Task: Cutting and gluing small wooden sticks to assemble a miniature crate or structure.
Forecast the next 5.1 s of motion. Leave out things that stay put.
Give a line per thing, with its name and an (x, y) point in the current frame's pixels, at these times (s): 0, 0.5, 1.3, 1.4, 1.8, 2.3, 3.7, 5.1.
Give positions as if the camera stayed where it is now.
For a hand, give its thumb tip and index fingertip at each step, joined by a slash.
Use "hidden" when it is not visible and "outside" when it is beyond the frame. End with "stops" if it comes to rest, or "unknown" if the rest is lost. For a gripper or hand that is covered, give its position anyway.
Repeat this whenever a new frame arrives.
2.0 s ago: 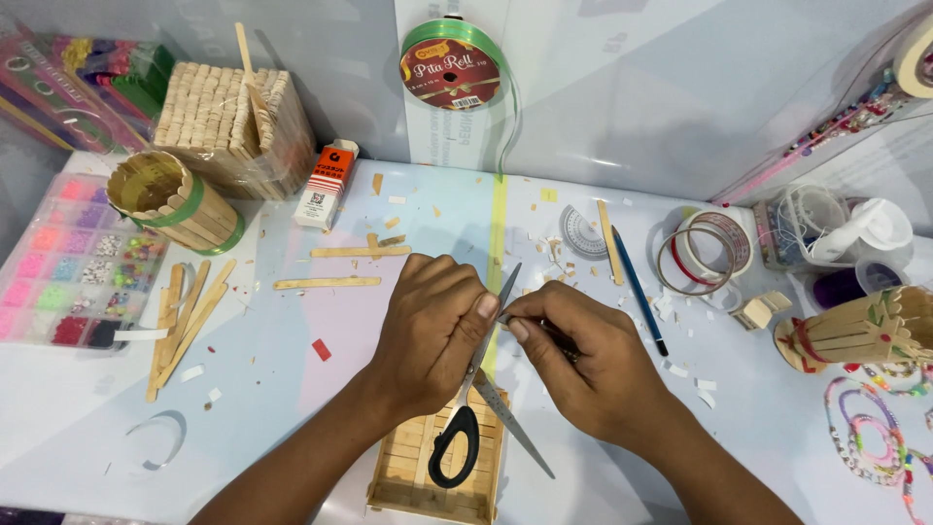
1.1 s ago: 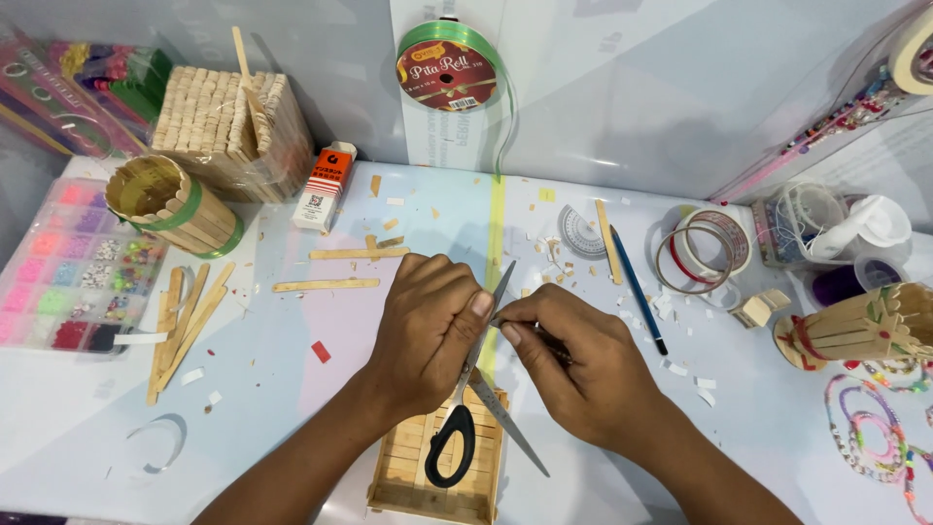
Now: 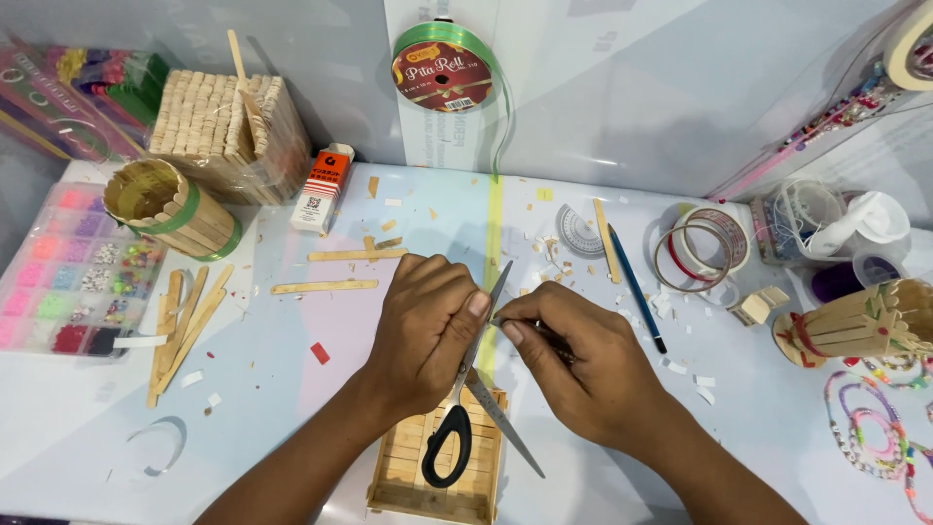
black-handled scissors: (465, 370) (459, 365) (462, 373) (463, 378) (478, 400) (521, 394) (495, 373) (487, 364)
yellow utility knife: (551, 337) (558, 323) (580, 322) (582, 322) (572, 318) (607, 310) (579, 343) (584, 344)
left hand: (477, 295)/(463, 331) (508, 314)/(493, 306) (506, 317)/(504, 315) (511, 325)/(507, 322) (530, 355)/(514, 359) (537, 329)/(529, 362) (508, 307)/(495, 341) (500, 296)/(490, 333)
right hand: (512, 329)/(500, 331) (519, 310)/(517, 318) (535, 296)/(524, 302) (521, 293)/(513, 293) (520, 307)/(514, 319) (559, 292)/(555, 311) (534, 339)/(531, 345) (538, 337)/(530, 350)

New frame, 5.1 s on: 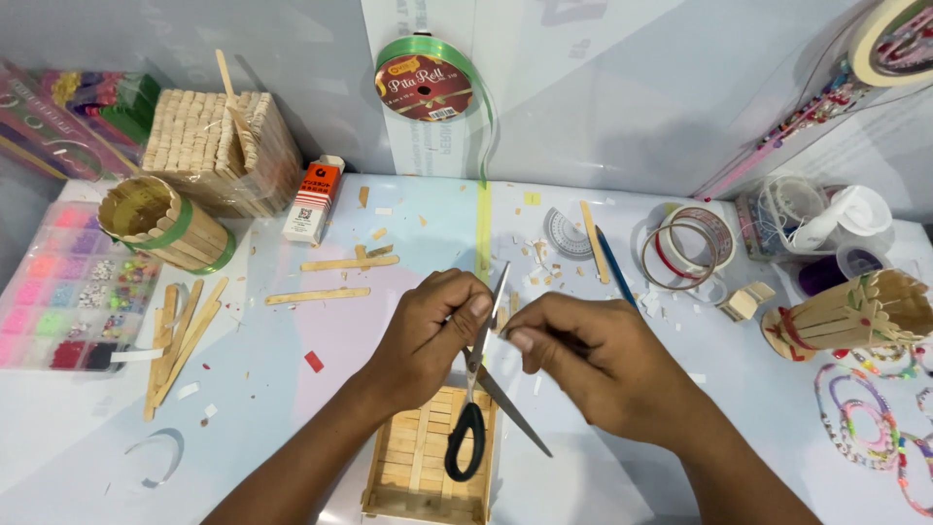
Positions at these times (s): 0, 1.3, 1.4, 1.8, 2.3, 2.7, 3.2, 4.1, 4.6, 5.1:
black-handled scissors: (474, 366) (395, 288) stops
yellow utility knife: (566, 343) (530, 318) (528, 324) (545, 333) (561, 343) (552, 352) (560, 346) (607, 305) (617, 315) (623, 341)
left hand: (484, 298)/(476, 335) (491, 304)/(493, 305) (486, 302)/(485, 305) (476, 292)/(479, 294) (501, 317)/(499, 291) (487, 321)/(492, 325) (462, 296)/(474, 301) (477, 302)/(480, 303) (466, 299)/(456, 307) (447, 300)/(458, 294)
right hand: (521, 337)/(514, 350) (508, 307)/(503, 328) (508, 318)/(491, 320) (525, 326)/(518, 334) (539, 344)/(526, 339) (533, 349)/(526, 345) (546, 347)/(562, 378) (615, 326)/(584, 270) (623, 325)/(619, 315) (540, 328)/(527, 317)

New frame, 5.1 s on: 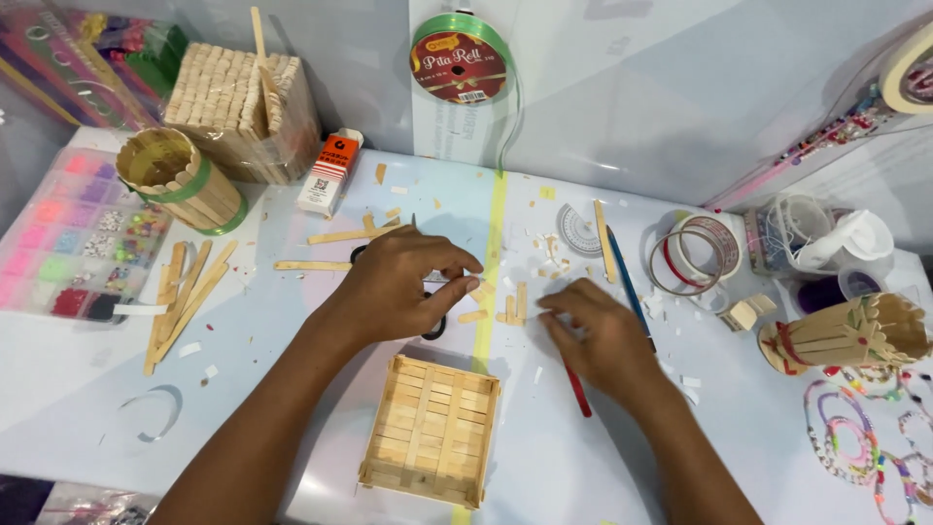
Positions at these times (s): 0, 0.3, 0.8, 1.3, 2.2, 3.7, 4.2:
black-handled scissors: (414, 267) (414, 267) (413, 273) (428, 272) (431, 232) stops
yellow utility knife: (633, 341) (639, 362) stops
thin white tape roll: (688, 262) (688, 262) (688, 262) (688, 262) (688, 263) (538, 261) (492, 273)
short wooden stick piece: hidden hidden hidden (560, 272) hidden hidden (511, 317)
left hand: (466, 280)/(477, 275) (462, 344)/(471, 324) (430, 289)/(428, 282) (429, 277)/(422, 239) (432, 229)/(423, 214) (475, 251)/(476, 206) (476, 252)/(480, 228)
right hand: (550, 318)/(538, 306) (517, 326)/(511, 299) (528, 295)/(519, 289) (581, 270)/(573, 268) (711, 263)/(716, 258) (529, 325)/(524, 309) (532, 336)/(530, 319)

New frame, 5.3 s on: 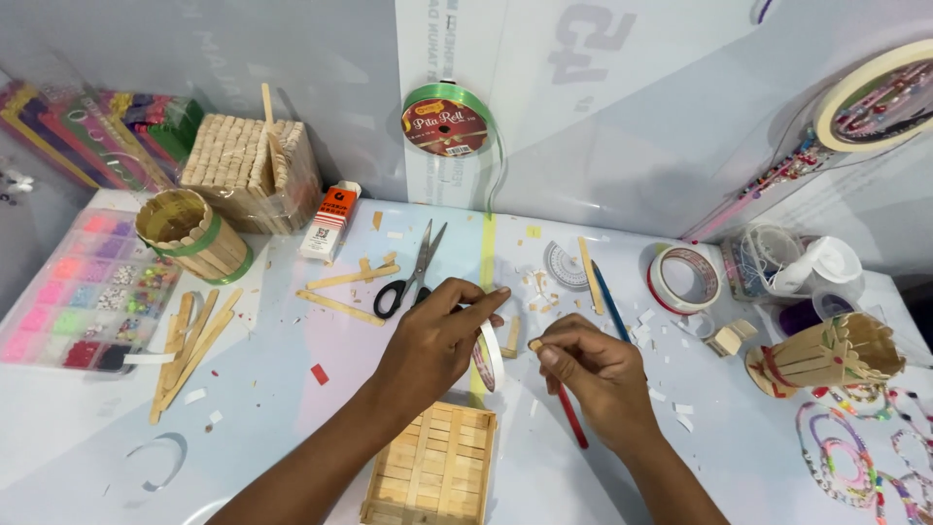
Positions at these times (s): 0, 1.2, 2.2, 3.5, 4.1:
thin white tape roll: (487, 354) (526, 348) (521, 312) (537, 348) (554, 328)
short wooden stick piece: (536, 344) (549, 334) (534, 350) (508, 331) (513, 347)
left hand: (475, 311)/(508, 296) (512, 335)/(507, 318) (520, 342)/(505, 321) (502, 318)/(499, 323) (512, 331)/(516, 322)
right hand: (542, 352)/(531, 354) (554, 338)/(547, 339) (542, 357)/(532, 355) (562, 342)/(535, 340) (545, 345)/(537, 324)

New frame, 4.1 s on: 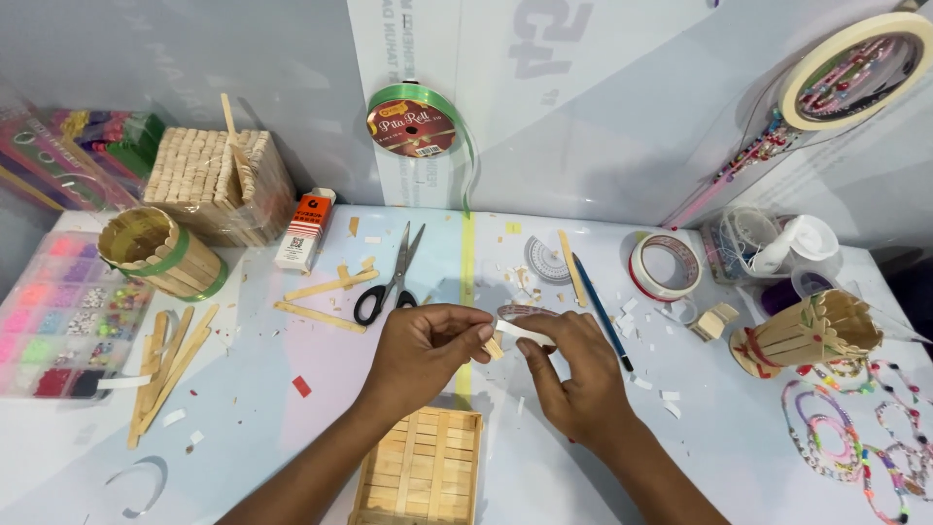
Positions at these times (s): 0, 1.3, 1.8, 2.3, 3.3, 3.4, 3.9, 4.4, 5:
thin white tape roll: (528, 327) (528, 331) (521, 343) (520, 346) (519, 347) (519, 348) (519, 350) (518, 349) (542, 341)
short wooden stick piece: (493, 347) (494, 344) (488, 329) (486, 333) (486, 334) (486, 335) (487, 335) (492, 335) (497, 327)
left hand: (490, 331)/(495, 322) (488, 330)/(493, 321) (481, 326)/(475, 286) (478, 333)/(480, 292) (479, 333)/(482, 292) (479, 333)/(482, 292) (482, 334)/(481, 293) (491, 343)/(476, 289) (480, 333)/(469, 288)

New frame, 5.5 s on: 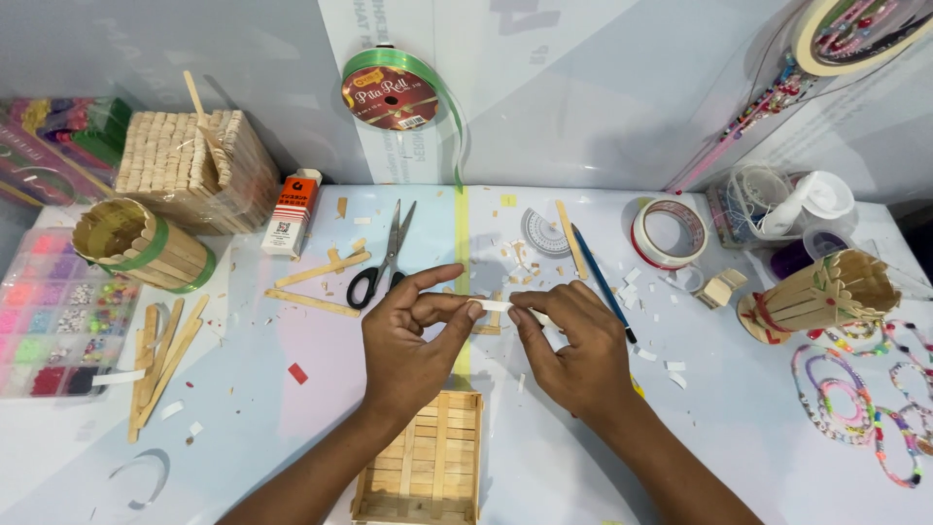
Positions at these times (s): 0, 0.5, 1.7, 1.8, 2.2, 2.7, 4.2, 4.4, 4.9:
thin white tape roll: (538, 319) (539, 320) (533, 309) (537, 319) (544, 255) (527, 265) (462, 237) (424, 211) (370, 192)
short wooden stick piece: (491, 306) (491, 305) (491, 314) (490, 312) (499, 317) (489, 317) (462, 274) (430, 249) (384, 232)
left hand: (474, 312)/(458, 269) (474, 311)/(457, 270) (478, 317)/(481, 292) (471, 313)/(480, 289) (497, 327)/(500, 293) (477, 312)/(503, 328) (462, 285)/(475, 295) (429, 261)/(443, 274) (383, 245)/(401, 264)
right hand: (520, 307)/(507, 303) (519, 306)/(508, 303) (517, 311)/(499, 307) (517, 311)/(499, 301) (535, 299)/(520, 283) (523, 305)/(510, 307) (522, 327)/(520, 329) (498, 319)/(498, 309) (385, 317)/(388, 300)

